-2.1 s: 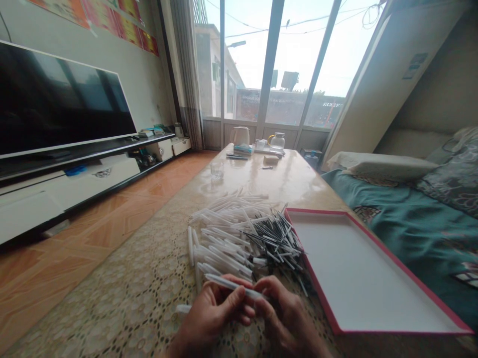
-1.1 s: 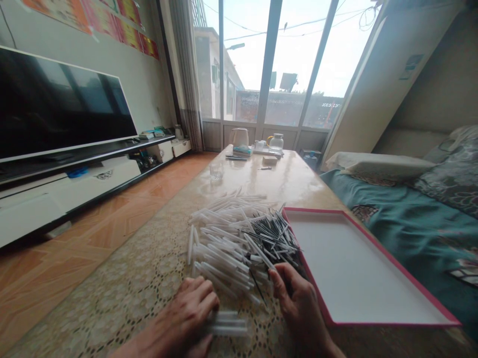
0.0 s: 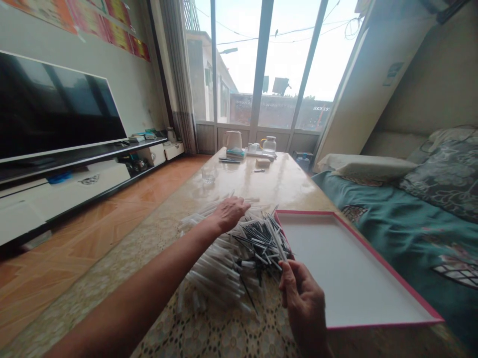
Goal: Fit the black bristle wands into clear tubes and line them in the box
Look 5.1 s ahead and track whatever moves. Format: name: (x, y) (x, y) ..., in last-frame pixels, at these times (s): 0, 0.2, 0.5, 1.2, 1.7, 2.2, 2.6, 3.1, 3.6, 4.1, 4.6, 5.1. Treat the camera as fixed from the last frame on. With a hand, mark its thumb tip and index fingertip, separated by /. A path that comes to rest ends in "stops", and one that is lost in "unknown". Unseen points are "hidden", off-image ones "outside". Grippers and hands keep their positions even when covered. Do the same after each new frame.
clear tube with dark insert: (279, 243) (276, 243) (269, 246) (243, 279) (243, 281) (241, 295) (238, 294) (235, 299) (237, 305) (264, 244) (297, 222) (286, 233)
small clear cap: hidden hidden (216, 245) (204, 268) (212, 276) (209, 284) (213, 291) (218, 292) (226, 299) (257, 230) (293, 214) hidden
left hand: (244, 213)/(249, 214) (237, 215)/(244, 211) (224, 249)/(227, 250) (209, 264)/(209, 265) (214, 276)/(215, 278) (212, 290)/(215, 292) (216, 293)/(220, 297) (220, 292)/(218, 296) (225, 295)/(223, 300) (215, 274)/(219, 263) (210, 270)/(215, 265) (211, 270)/(215, 268)
right hand: (283, 267)/(278, 271) (282, 267)/(278, 271) (277, 271)/(273, 274) (264, 292)/(260, 295) (264, 292)/(264, 302) (264, 296)/(263, 305) (261, 298)/(259, 306) (251, 305)/(247, 303) (248, 308)/(252, 333) (270, 268)/(268, 278) (299, 230)/(301, 235) (286, 232)/(287, 229)

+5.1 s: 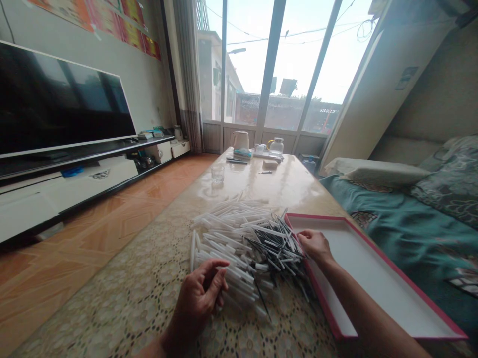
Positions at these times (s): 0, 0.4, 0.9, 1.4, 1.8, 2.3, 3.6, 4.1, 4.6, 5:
clear tube with dark insert: hidden hidden hidden hidden hidden hidden (241, 286) (228, 282) (231, 284) (220, 269)
thin black wand: hidden hidden hidden (268, 260) (269, 262) (272, 275) (249, 284) (246, 289) hidden hidden
left hand: (227, 270)/(229, 268) (227, 271)/(230, 268) (229, 275)/(231, 275) (228, 277)/(231, 277) (229, 278)/(233, 279) (223, 280)/(236, 269) (238, 296)/(249, 291) (238, 278)/(241, 282) (237, 280)/(244, 282) (218, 269)/(220, 269)
right hand: (296, 235)/(297, 233) (297, 236)/(297, 231) (296, 240)/(293, 243) (274, 266)/(273, 269) (272, 266)/(271, 270) (272, 264)/(272, 272) (252, 296)/(251, 304) (256, 291)/(252, 296) (280, 272)/(267, 266) (282, 271)/(277, 267)

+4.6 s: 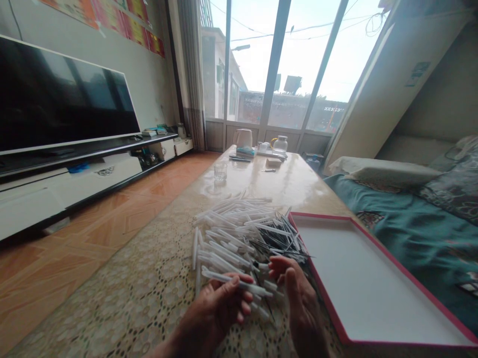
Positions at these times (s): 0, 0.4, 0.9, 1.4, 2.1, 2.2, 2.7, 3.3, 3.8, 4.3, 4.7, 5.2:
clear tube with dark insert: (234, 282) (222, 267) (223, 268) (225, 269) (225, 273) (225, 273) (227, 275) stops
left hand: (240, 279)/(247, 281) (220, 266)/(222, 267) (219, 265)/(219, 265) (224, 264)/(222, 268) (232, 272)/(229, 270) (233, 272)/(230, 271) (238, 275)/(235, 276) (238, 275)/(237, 277) (241, 277)/(238, 279) stops
right hand: (285, 272)/(271, 265) (285, 271)/(281, 266) (311, 283)/(306, 291) (304, 282)/(299, 287) (270, 278)/(269, 283) (266, 282)/(267, 287) (258, 288)/(260, 292) (260, 288)/(258, 293) (261, 288)/(262, 304) stops

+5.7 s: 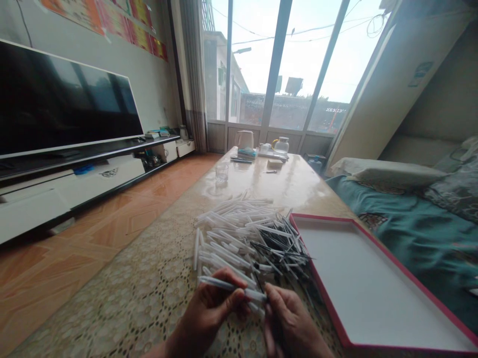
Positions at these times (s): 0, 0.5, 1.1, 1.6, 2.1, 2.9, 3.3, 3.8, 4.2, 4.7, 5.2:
clear tube with dark insert: (232, 288) (253, 271) (275, 251) (272, 259) (257, 283) (243, 291) (249, 290) (249, 298) (320, 235) (310, 234) (305, 235)
small clear cap: hidden hidden (241, 243) (237, 252) (224, 275) (226, 281) (236, 284) (237, 291) (313, 220) hidden hidden
left hand: (245, 291)/(244, 289) (245, 285)/(243, 277) (245, 244)/(251, 242) (240, 251)/(235, 257) (229, 263)/(225, 276) (225, 263)/(230, 282) (234, 274)/(232, 295) (235, 284)/(232, 302) (228, 274)/(233, 269) (230, 270)/(233, 268) (230, 270)/(234, 269)
right hand: (266, 283)/(264, 314) (267, 289)/(259, 294) (284, 274)/(278, 282) (283, 279)/(276, 278) (278, 296)/(278, 307) (265, 305)/(261, 313) (267, 300)/(262, 302) (258, 308)/(261, 326) (319, 255)/(306, 252) (307, 238)/(310, 236) (302, 235)/(304, 231)

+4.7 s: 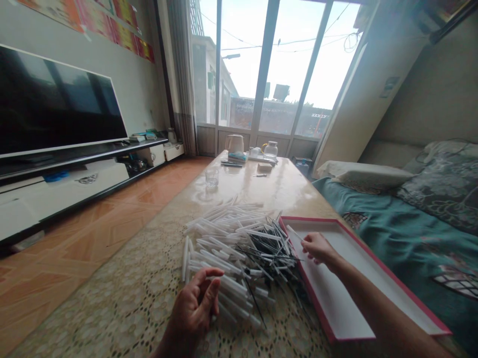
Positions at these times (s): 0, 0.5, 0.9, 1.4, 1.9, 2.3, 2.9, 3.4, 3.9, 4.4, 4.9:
clear tube with dark insert: (294, 242) (294, 242) (294, 242) (293, 240) (297, 235) (290, 220) (300, 225) stops
clear tube with dark insert: (298, 237) (294, 238) (296, 244) (296, 243) (299, 234) (292, 221) (301, 227) stops
clear tube with dark insert: hidden hidden hidden hidden hidden hidden hidden (227, 281) (219, 284) (212, 278) (213, 290)
left hand: (221, 279)/(224, 277) (221, 278)/(225, 278) (222, 281)/(224, 280) (224, 281)/(226, 282) (223, 281)/(225, 283) (222, 282)/(224, 284) (216, 281)/(219, 281) (219, 285)/(222, 287) (224, 280)/(227, 273) (211, 275)/(212, 274) (211, 281)/(215, 284)
right hand: (297, 241)/(299, 238) (292, 238)/(293, 234) (296, 241)/(298, 238) (296, 247)/(298, 244) (306, 240)/(305, 238) (297, 228)/(297, 221) (301, 238)/(299, 238) (249, 296)/(246, 298) (253, 299)/(251, 303) (260, 297)/(262, 306) (265, 299)/(263, 304)

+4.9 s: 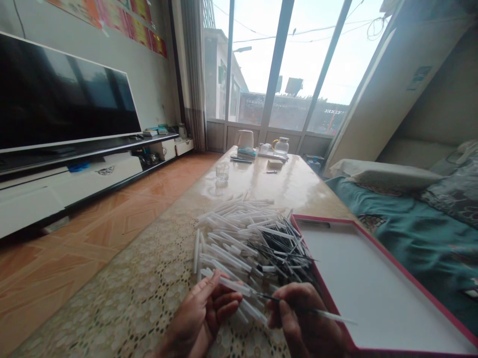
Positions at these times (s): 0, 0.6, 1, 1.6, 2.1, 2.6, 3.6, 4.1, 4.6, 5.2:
clear tube with dark insert: (226, 283) (231, 285) (212, 264) (222, 273) (223, 275) (226, 277) (230, 281) stops
thin black wand: (266, 296) (257, 299) hidden hidden hidden hidden hidden hidden hidden hidden
small black tip: hidden hidden hidden hidden hidden (273, 287) (264, 291) stops
clear plastic tube: (332, 316) (302, 321) (296, 271) hidden hidden hidden hidden hidden hidden hidden
left hand: (223, 274)/(227, 278) (227, 278)/(231, 280) (203, 265)/(208, 262) (218, 273)/(218, 272) (223, 273)/(220, 273) (227, 275)/(223, 272) (234, 279)/(229, 277) stops
right hand: (282, 298)/(279, 303) (263, 303)/(266, 300) (298, 280)/(288, 286) (295, 288)/(287, 289) (293, 289)/(285, 293) (277, 293)/(278, 295) (267, 289)/(265, 310) (262, 294)/(261, 302) (263, 293)/(263, 308) (261, 295)/(262, 303)

